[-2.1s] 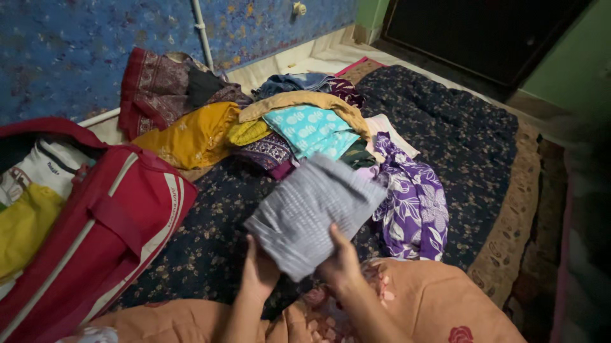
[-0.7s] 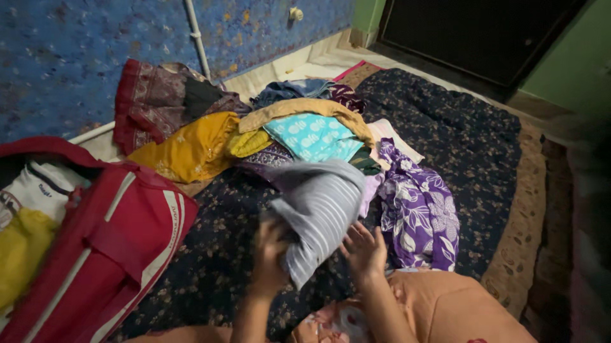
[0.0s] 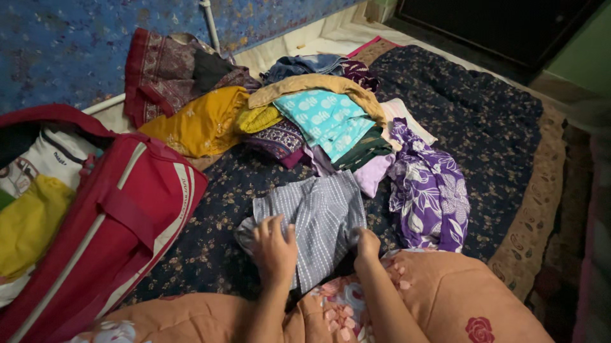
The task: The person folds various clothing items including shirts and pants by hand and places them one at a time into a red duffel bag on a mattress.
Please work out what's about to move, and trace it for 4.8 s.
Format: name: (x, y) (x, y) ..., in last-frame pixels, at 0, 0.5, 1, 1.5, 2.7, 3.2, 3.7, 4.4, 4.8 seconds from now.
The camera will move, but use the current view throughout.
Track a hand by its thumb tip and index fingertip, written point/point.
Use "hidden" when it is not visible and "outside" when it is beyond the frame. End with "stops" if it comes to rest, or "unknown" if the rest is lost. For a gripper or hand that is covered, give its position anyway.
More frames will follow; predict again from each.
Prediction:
grey striped garment: (310, 227) (308, 225) (305, 228) (306, 222) (304, 226) (297, 228) (298, 224) (296, 230) (231, 230)
left hand: (292, 228)/(281, 218) (312, 232)/(305, 212) (260, 223)/(243, 215) (263, 223)/(258, 220) (278, 225)/(271, 213) (255, 227)/(249, 204) (275, 240)/(263, 256) (257, 237)/(255, 230) (211, 220)/(194, 196)
right hand: (358, 229)/(354, 229) (359, 231)/(357, 233) (358, 231)/(358, 231) (281, 258)/(296, 247) (283, 282)/(288, 279) (276, 298)/(284, 293) (303, 271)/(310, 264) (374, 226)/(373, 223) (382, 227)/(385, 221)

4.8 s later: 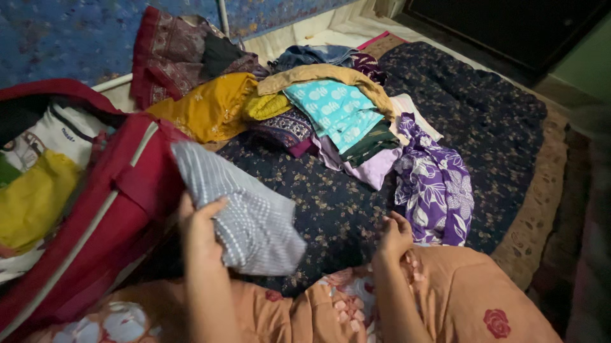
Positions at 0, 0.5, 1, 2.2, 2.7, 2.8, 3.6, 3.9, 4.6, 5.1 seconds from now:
grey striped garment: (243, 214) (290, 234) (293, 235) (292, 223) (292, 224) (292, 225) (297, 224) (297, 223) (288, 232) (289, 233)
left hand: (224, 203)/(208, 180) (356, 234)/(345, 214) (255, 218)/(233, 219) (248, 212)/(247, 214) (235, 213)/(237, 216) (237, 212)/(240, 219) (252, 195)/(260, 206) (254, 202)/(251, 208) (223, 210)/(234, 206) (240, 203)/(241, 209)
right hand: (388, 219)/(391, 213) (364, 217)/(345, 223) (336, 224)/(339, 221) (336, 218)/(346, 219) (334, 221)/(346, 219) (334, 221)/(345, 220) (331, 220)/(344, 219) (316, 225)/(326, 225) (322, 259)/(311, 245) (327, 259)/(318, 232)

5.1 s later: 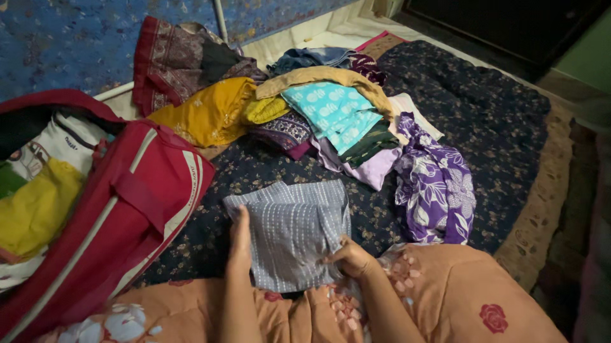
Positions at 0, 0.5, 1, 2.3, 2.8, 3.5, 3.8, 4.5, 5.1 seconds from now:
grey striped garment: (290, 236) (294, 239) (297, 273) (304, 261) (301, 261) (304, 259) (309, 255) (300, 250) (303, 266)
left hand: (242, 207)/(244, 214) (272, 218)/(273, 210) (259, 257)/(280, 259) (298, 207)/(283, 196) (323, 191)/(314, 166) (313, 190)/(309, 178) (261, 190)/(254, 200) (264, 180)/(259, 172) (284, 285)/(279, 285)
right hand: (328, 262)/(319, 235) (330, 247)/(331, 223) (323, 308)/(296, 276) (316, 292)/(324, 273) (331, 301)/(330, 280) (330, 304)/(329, 268) (277, 328)/(270, 292) (288, 327)/(264, 306) outside/(278, 325)

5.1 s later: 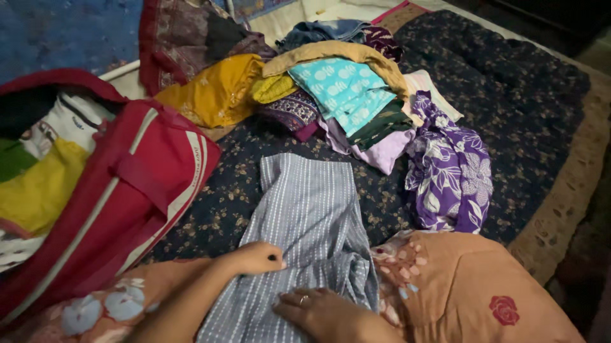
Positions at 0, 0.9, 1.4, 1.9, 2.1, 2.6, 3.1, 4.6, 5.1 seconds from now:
grey striped garment: (301, 248) (310, 224) (306, 210) (300, 216) (294, 232) (295, 216) (293, 217) (296, 215) (298, 217)
left hand: (283, 266)/(278, 265) (262, 241)/(270, 236) (262, 206)/(266, 201) (263, 220)/(266, 217) (254, 226)/(258, 225) (254, 213)/(252, 211) (251, 204)/(253, 208) (272, 209)/(270, 209) (271, 214)/(275, 215)
right hand: (303, 338)/(273, 306) (376, 203)/(354, 222) (352, 213)/(347, 217) (328, 235)/(329, 232) (320, 245)/(318, 242) (342, 224)/(352, 218) (314, 237)/(332, 229) (348, 227)/(355, 224) (350, 202)/(334, 210)

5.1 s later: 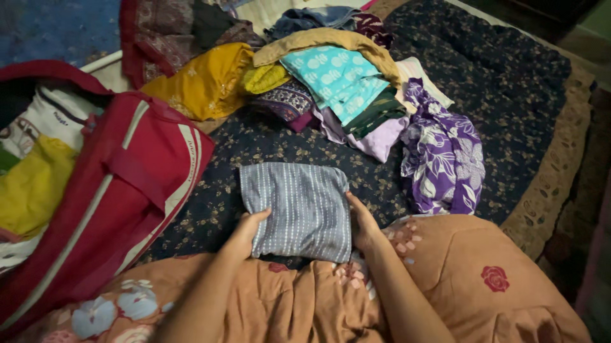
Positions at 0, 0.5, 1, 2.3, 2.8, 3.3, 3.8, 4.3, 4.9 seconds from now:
grey striped garment: (297, 211) (292, 211) (246, 191) outside outside outside outside outside outside
red duffel bag: (91, 181) (91, 181) (91, 181) (91, 181) (91, 181) (91, 181) (91, 181) (91, 181) outside
left hand: (269, 209)/(273, 210) (270, 199)/(279, 205) (233, 172)/(238, 170) outside outside (56, 182)/(1, 171) (117, 186)/(85, 160) (119, 211)/(87, 200) (15, 186)/(2, 187)
right hand: (348, 194)/(332, 202) (327, 204)/(315, 206) (323, 210)/(308, 206) outside (51, 249)/(40, 201) (80, 179)/(58, 145) (59, 214)/(85, 201) (186, 208)/(197, 201) (220, 237)/(222, 211)

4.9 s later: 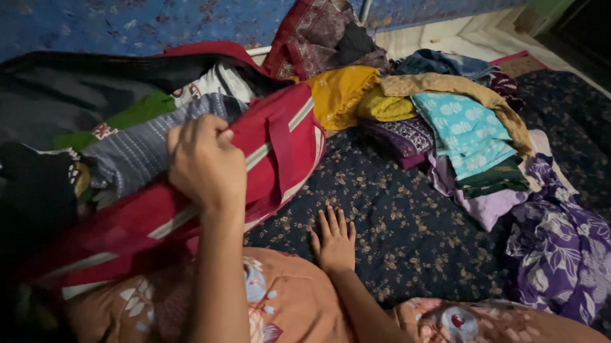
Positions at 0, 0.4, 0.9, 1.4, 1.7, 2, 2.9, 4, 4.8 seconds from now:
red duffel bag: (162, 176) (221, 151) stops
left hand: (224, 133)/(221, 131) (291, 142)/(287, 132) (366, 239)/(372, 223) (354, 235)/(352, 210) (355, 234)/(353, 209) (354, 233)/(353, 208) (356, 225)/(355, 201) (354, 221)/(352, 197) (353, 221)/(352, 198)
right hand: (313, 233)/(323, 210) (311, 237)/(320, 212) (326, 260)/(333, 236) (391, 255)/(414, 248) (406, 255)/(436, 260) (419, 252)/(450, 264) (395, 219)/(397, 193) (453, 190)/(475, 171) (439, 231)/(445, 224)

